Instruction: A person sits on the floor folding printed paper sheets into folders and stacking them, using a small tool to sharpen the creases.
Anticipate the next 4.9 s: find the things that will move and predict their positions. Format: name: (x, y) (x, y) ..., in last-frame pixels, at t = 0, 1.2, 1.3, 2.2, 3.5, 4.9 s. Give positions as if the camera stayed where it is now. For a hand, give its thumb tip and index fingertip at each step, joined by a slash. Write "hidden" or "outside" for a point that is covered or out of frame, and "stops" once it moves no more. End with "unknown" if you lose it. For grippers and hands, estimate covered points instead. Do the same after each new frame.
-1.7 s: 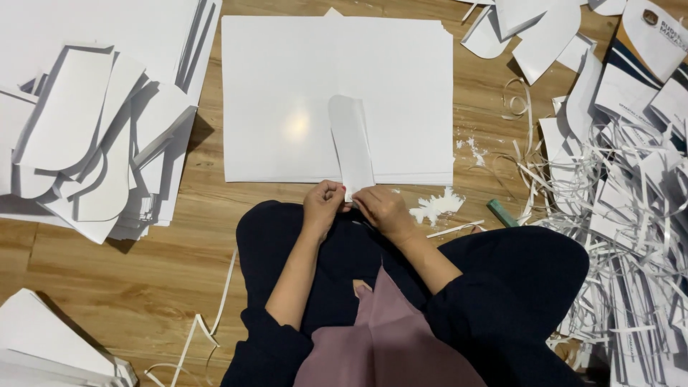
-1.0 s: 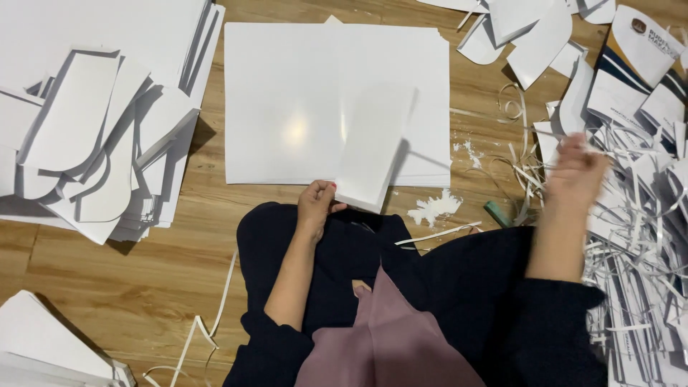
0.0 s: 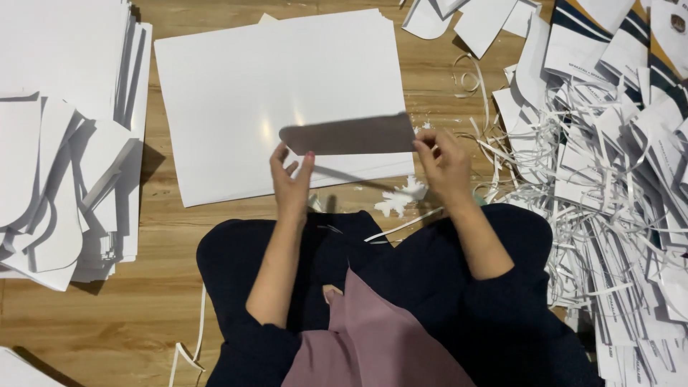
white paper pocket flap: (348, 135) (357, 157) (357, 158) (356, 159) (357, 157) hidden
printed paper folder: (284, 101) (284, 101) (284, 101) (284, 101) (284, 101) (284, 133)
left hand: (310, 154)/(285, 147) (312, 183)/(304, 177) (312, 184)/(305, 178) (311, 186)/(303, 175) (310, 172)/(312, 136) (260, 185)/(253, 182)
right hand: (413, 142)/(416, 140) (410, 162)/(413, 162) (410, 162)/(414, 162) (409, 164)/(411, 164) (403, 162)/(413, 161) (288, 178)/(277, 176)

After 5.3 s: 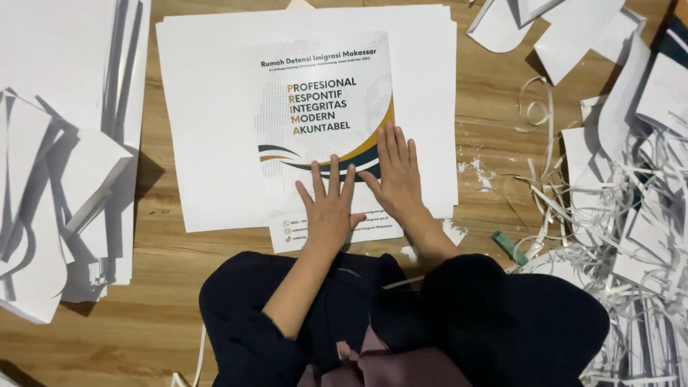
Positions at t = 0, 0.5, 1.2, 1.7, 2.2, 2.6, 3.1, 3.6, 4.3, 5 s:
printed paper folder: (328, 140) (325, 144) (605, 90) hidden hidden hidden hidden hidden hidden hidden
white paper pocket flap: (95, 172) (95, 172) (95, 172) (118, 197) (378, 184) (373, 187) (351, 193) (367, 196) (365, 196) (375, 201)
left hand: (363, 215)/(353, 166) (370, 207)/(351, 160) (211, 168)/(176, 144) (183, 198)/(173, 204) (354, 216)/(313, 198) (342, 221)/(342, 216) (357, 229)/(354, 231) (363, 234)/(362, 239) (361, 233)/(360, 236) (363, 238)/(364, 240)
right hand: (360, 169)/(379, 130) (350, 87)/(371, 52) (512, 185)/(527, 182) (588, 270)/(620, 240) (401, 245)/(391, 260) (381, 237)/(384, 234) (393, 240)/(393, 239) (371, 249)/(373, 247) (373, 255)/(372, 253) (443, 216)/(444, 216)

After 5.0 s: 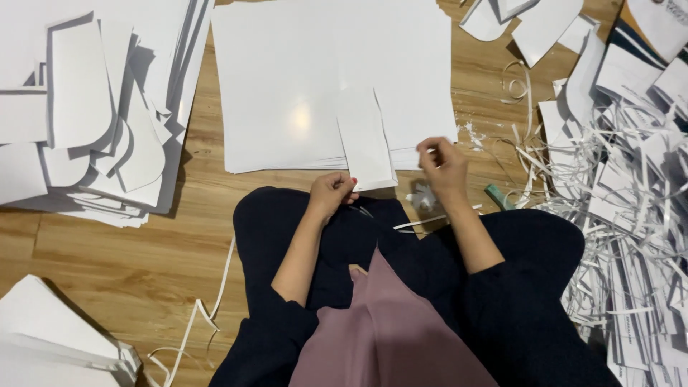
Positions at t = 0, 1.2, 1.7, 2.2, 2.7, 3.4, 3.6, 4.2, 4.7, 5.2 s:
white paper pocket flap: (364, 140) (362, 140) (399, 133) (441, 88) (381, 120) (382, 132) (384, 134) (384, 138) stops
left hand: (353, 181)/(354, 185) (349, 180)/(349, 183) (357, 157)/(348, 155) (332, 159)/(318, 138) (324, 145)/(326, 146) (329, 153)/(326, 153) (330, 155)/(327, 153) (333, 155)/(329, 155) (329, 157)/(325, 156) (328, 159)/(324, 159)
right hand: (421, 149)/(421, 148) (625, 202)/(644, 199) (439, 159)/(440, 160) (491, 128)/(488, 131) (441, 135)/(438, 140) (435, 146)/(439, 147) (437, 149)/(439, 149) (437, 155)/(439, 153) stops

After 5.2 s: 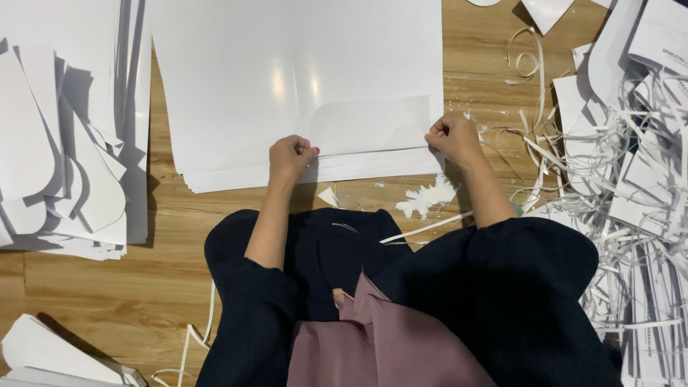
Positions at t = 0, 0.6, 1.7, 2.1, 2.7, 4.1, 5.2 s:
white paper pocket flap: (371, 125) (368, 126) (377, 146) (370, 133) (370, 133) (370, 133) hidden
small green creasing tool: (516, 207) (516, 207) (516, 207) (516, 207) (437, 156) (373, 172) (511, 184)
left hand: (313, 153)/(309, 153) (313, 154)/(309, 154) (377, 161)/(361, 131) (341, 180)/(311, 154) (387, 180)/(388, 152) (333, 142)/(323, 128) (217, 163)/(201, 164)
right hand: (429, 140)/(433, 139) (427, 140)/(432, 138) (371, 160)/(389, 124) (435, 173)/(455, 151) (439, 160)/(441, 145) (386, 185)/(387, 171) (413, 141)/(436, 128)

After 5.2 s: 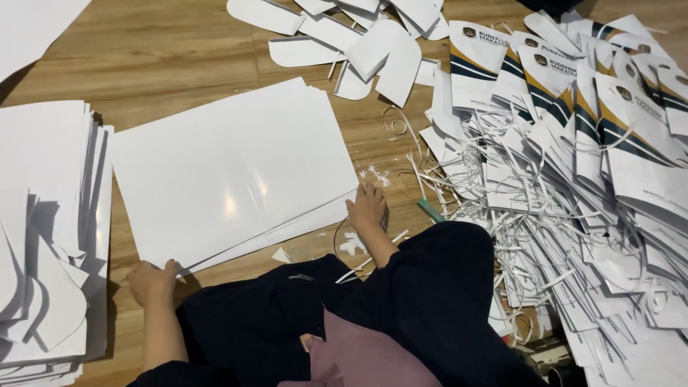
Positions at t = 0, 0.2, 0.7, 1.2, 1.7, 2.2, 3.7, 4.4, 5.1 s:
printed paper folder: (234, 172) (236, 176) (241, 177) (273, 171) (306, 163) (228, 167) (247, 167) stops
left hand: (172, 264)/(153, 271) (176, 265)/(146, 271) (169, 265)/(148, 269) (253, 234)/(270, 241) (209, 228)/(198, 238) (212, 249)/(215, 243) (231, 256)/(225, 245) (228, 248)/(224, 247) (221, 249)/(218, 246)
right hand: (346, 200)/(361, 188) (349, 197)/(361, 197) (369, 186)/(370, 188) (399, 174)/(392, 170) (416, 158)/(415, 158) (237, 253)/(231, 240) (278, 238)/(254, 228) (272, 253)/(256, 236) (279, 221)/(277, 193)

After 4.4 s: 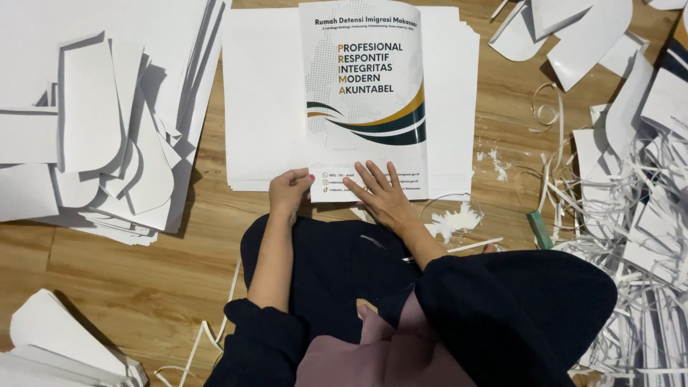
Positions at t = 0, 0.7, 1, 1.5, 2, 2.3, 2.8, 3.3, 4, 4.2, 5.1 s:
printed paper folder: (363, 102) (364, 99) (361, 105) (360, 99) (356, 98) (362, 98) (360, 108) (377, 113) outside outside hidden
left hand: (311, 178)/(306, 173) (303, 176)/(300, 170) (299, 177)/(297, 170) (364, 176)/(363, 135) (361, 176)/(379, 137) (360, 172)/(376, 136) (363, 179)/(378, 140) (386, 187)/(375, 163) (402, 228)/(376, 222) (401, 237)/(368, 232) (276, 189)/(259, 165)
right hand: (355, 203)/(344, 179) (374, 171)/(383, 137) (373, 166)/(386, 132) (377, 164)/(385, 131) (413, 91)/(463, 61) (410, 28)/outside (413, 186)/(440, 147) (407, 178)/(420, 179) outside outside (450, 218)/(458, 213)

